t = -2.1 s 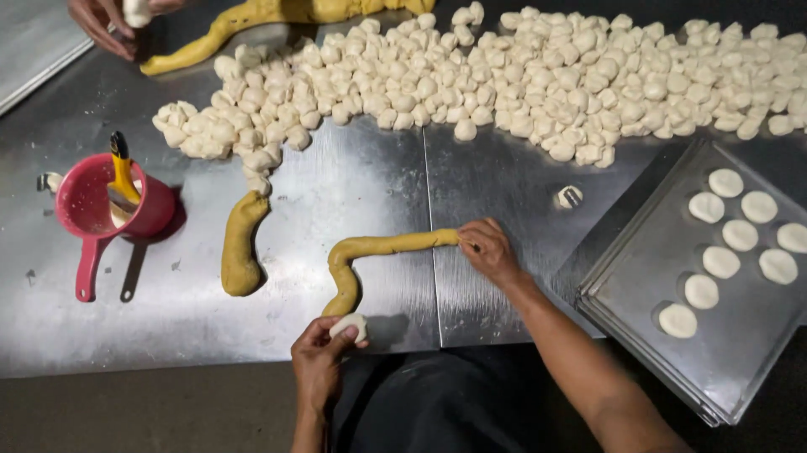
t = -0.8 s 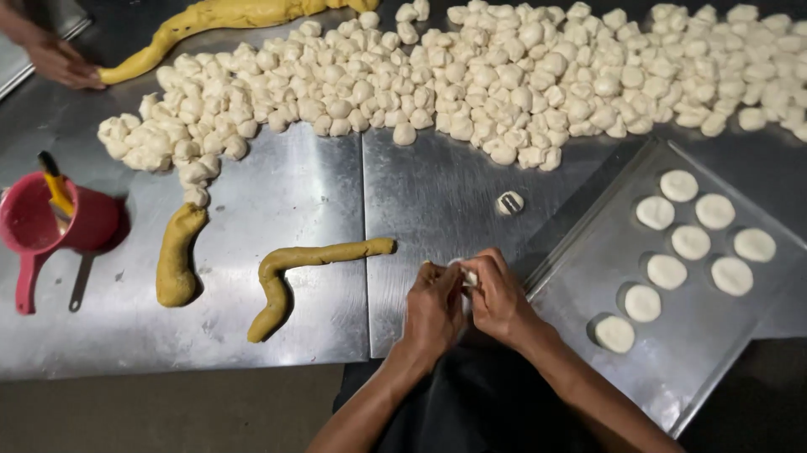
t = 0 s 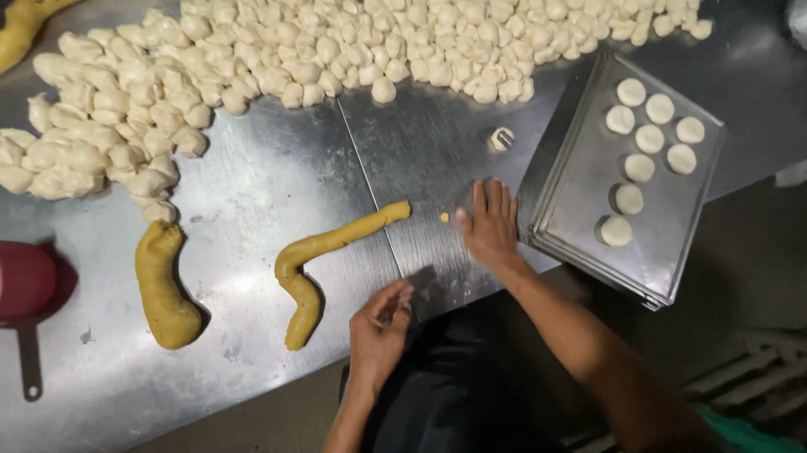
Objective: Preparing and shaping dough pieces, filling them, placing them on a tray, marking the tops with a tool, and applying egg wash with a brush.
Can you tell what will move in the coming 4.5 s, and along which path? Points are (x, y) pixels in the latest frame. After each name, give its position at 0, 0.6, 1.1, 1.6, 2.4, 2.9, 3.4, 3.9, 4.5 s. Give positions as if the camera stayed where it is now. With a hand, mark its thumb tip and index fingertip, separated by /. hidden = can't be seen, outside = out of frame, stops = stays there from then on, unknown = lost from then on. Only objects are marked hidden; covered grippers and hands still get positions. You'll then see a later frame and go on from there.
white dough piece: (504, 252) (507, 266) (671, 188) (661, 192) stops
white dough piece: hidden hidden (385, 121) (377, 219) (297, 315) (473, 234) (488, 226) (452, 236) (435, 247)
left hand: (402, 304)/(403, 279) (373, 124)/(363, 115) (393, 113)/(372, 112) (383, 225)/(359, 210) (293, 326)/(287, 311) (496, 249)/(483, 220) (498, 238)/(490, 216) (454, 265)/(446, 228) (343, 278)/(343, 260)
right hand: (465, 204)/(485, 176) (513, 265)/(514, 253) (659, 201)/(671, 189) (603, 167)/(594, 160) (423, 228)/(420, 229) (490, 234)/(485, 224) (501, 221)/(491, 209) (467, 237)/(468, 238) (413, 199)/(437, 165)

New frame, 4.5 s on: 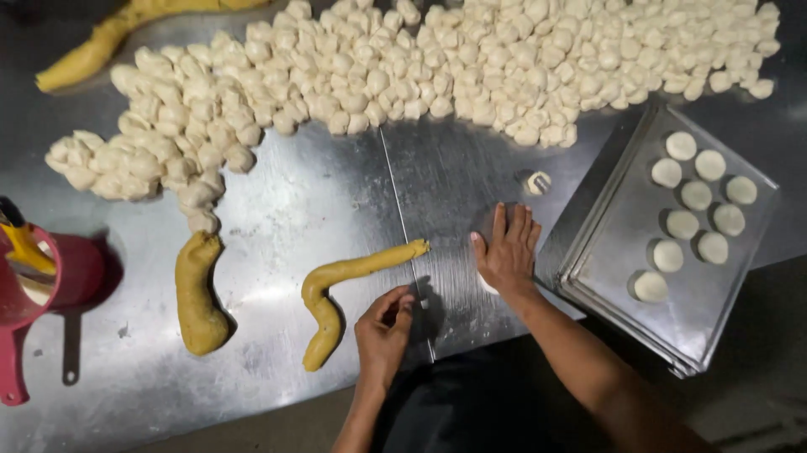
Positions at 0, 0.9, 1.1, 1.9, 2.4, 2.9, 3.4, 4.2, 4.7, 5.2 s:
thin yellow filling rope: (333, 273) (333, 273) (333, 273) (347, 283) (332, 278) stops
white dough piece: (489, 282) (667, 244) (657, 210) (669, 210) stops
white dough piece: hidden (496, 154) (459, 242) (388, 360) (405, 321) (545, 272) (547, 274) (515, 284) (516, 282) (683, 310)
left hand: (406, 304)/(406, 286) (507, 155)/(497, 153) (474, 242)/(461, 235) (396, 371)/(382, 345) (417, 333)/(407, 317) (585, 282)/(569, 257) (552, 289)/(557, 267) (439, 328)/(440, 297) (429, 198)/(428, 185) (403, 106)/(398, 111)
right hand: (475, 234)/(503, 203) (666, 255)/(675, 238) (651, 220)/(663, 206) (439, 281)/(437, 254) (464, 264)/(461, 255) (569, 276)/(550, 252) (553, 277)/(553, 268) (512, 253)/(523, 237) (514, 252)/(524, 228) (705, 318)/(689, 303)

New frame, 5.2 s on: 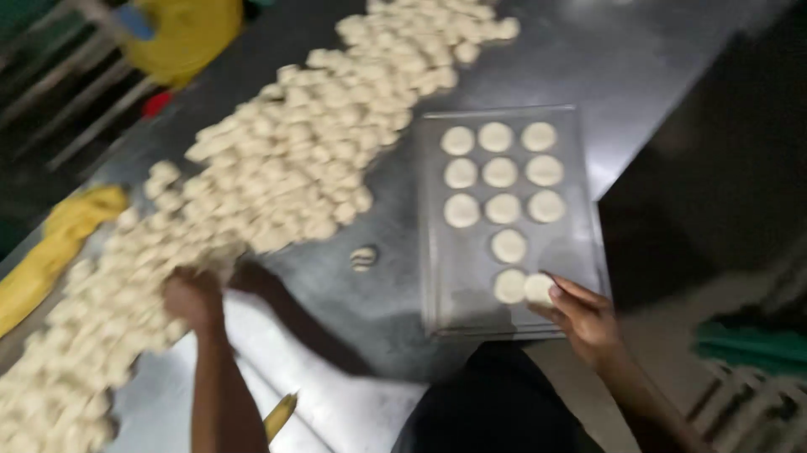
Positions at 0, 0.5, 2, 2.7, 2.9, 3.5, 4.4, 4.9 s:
white dough piece: (540, 289) (549, 248) (541, 262) stops
white dough piece: hidden (233, 408) (332, 397) (364, 381) (361, 394) (364, 399) (431, 368) (441, 260)
left hand: (199, 273)/(197, 280) (225, 421)/(223, 429) (332, 422)/(319, 397) (356, 402)/(346, 392) (351, 432)/(326, 396) outside (159, 305)/(163, 307) (273, 419)/(263, 398)
right hand: (554, 292)/(540, 279) (540, 270)/(552, 239) (335, 413)/(329, 404) (366, 386)/(348, 386) (362, 402)/(342, 395) (335, 361)/(346, 331) (452, 357)/(439, 350) (434, 288)/(443, 256)

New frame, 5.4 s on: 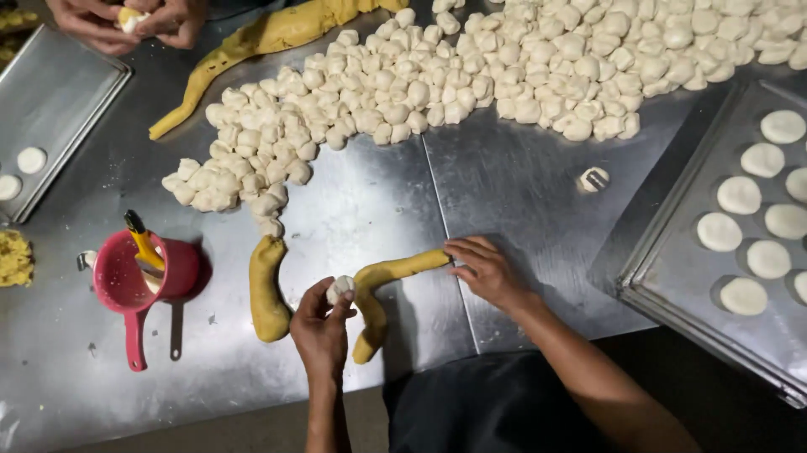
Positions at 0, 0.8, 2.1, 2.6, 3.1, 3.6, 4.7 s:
thin yellow filling rope: (375, 276) (359, 267) (359, 267) (359, 267) (359, 267) (359, 267) (350, 273)
white dough piece: (340, 291) (475, 273) (517, 277) (506, 285) (642, 310) (734, 298) (764, 321)
white dough piece: hidden hidden hidden hidden (363, 166) (422, 176) (324, 302)
left hand: (349, 293)/(335, 282) (487, 296)/(472, 262) (433, 282)/(443, 249) (391, 196)/(389, 184) (367, 152)/(367, 150) (446, 168)/(449, 166) (315, 305)/(315, 299)
right hand: (449, 270)/(444, 248) (498, 284)/(487, 270) (524, 282)/(517, 271) (489, 231)/(520, 200) (662, 316)/(644, 301) (719, 317)/(743, 298) (410, 269)/(403, 262)

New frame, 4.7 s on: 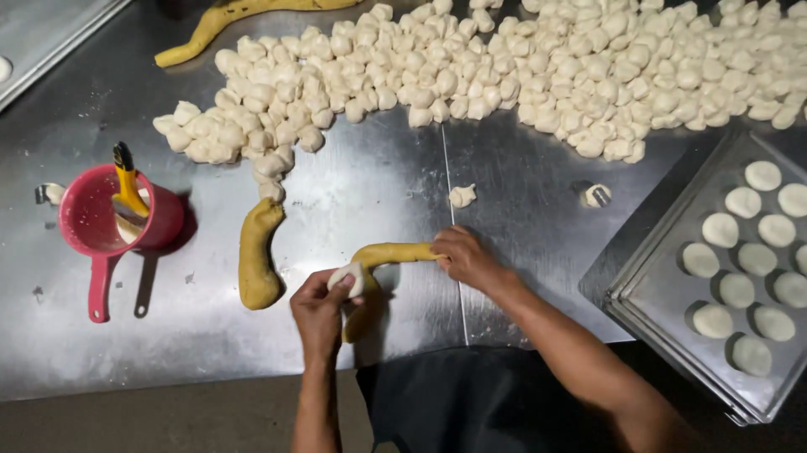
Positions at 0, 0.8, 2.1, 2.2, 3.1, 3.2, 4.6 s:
metal baking tray: (725, 271) (725, 271) (725, 271) (725, 271) (725, 271) (725, 271) (722, 245)
thin yellow filling rope: (375, 254) (368, 238) stops
white dough piece: (347, 279) (551, 269) (541, 269) (553, 268) (676, 260) stops
white dough piece: (463, 195) (463, 195) (463, 195) (463, 195) (515, 249) (515, 243) (538, 199)
left hand: (350, 279)/(349, 273) (573, 269)/(567, 256) (448, 244)/(459, 228) (445, 235)/(453, 221) (537, 242)/(534, 233) (539, 236)/(534, 228) (624, 257)/(618, 233)
right hand: (441, 256)/(437, 248) (588, 279)/(578, 256) (542, 237)/(557, 224) (536, 221)/(565, 200) (675, 269)/(687, 254) (666, 267)/(682, 251) outside

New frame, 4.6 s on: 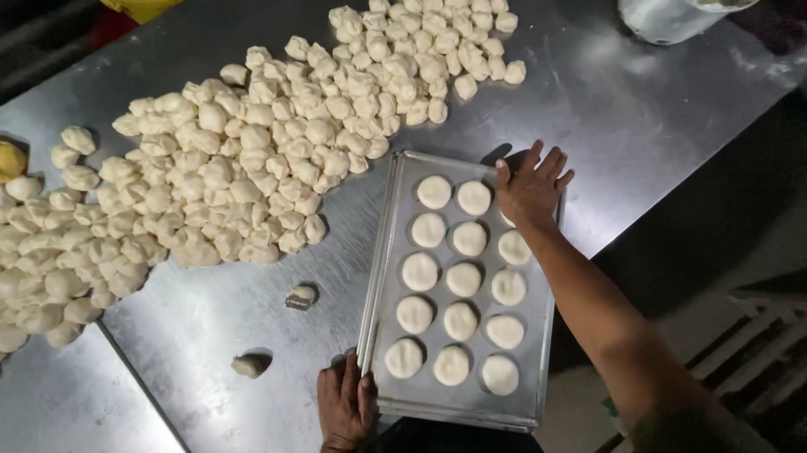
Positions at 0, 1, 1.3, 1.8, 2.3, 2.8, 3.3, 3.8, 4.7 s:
right hand: (500, 162)/(544, 141) (404, 158)/(443, 129) (402, 187)/(436, 148) (444, 191)/(484, 156) (499, 210)/(529, 180) (483, 234)/(520, 207) (431, 223)/(473, 200) (381, 277)/(412, 238) (473, 296)/(498, 264)

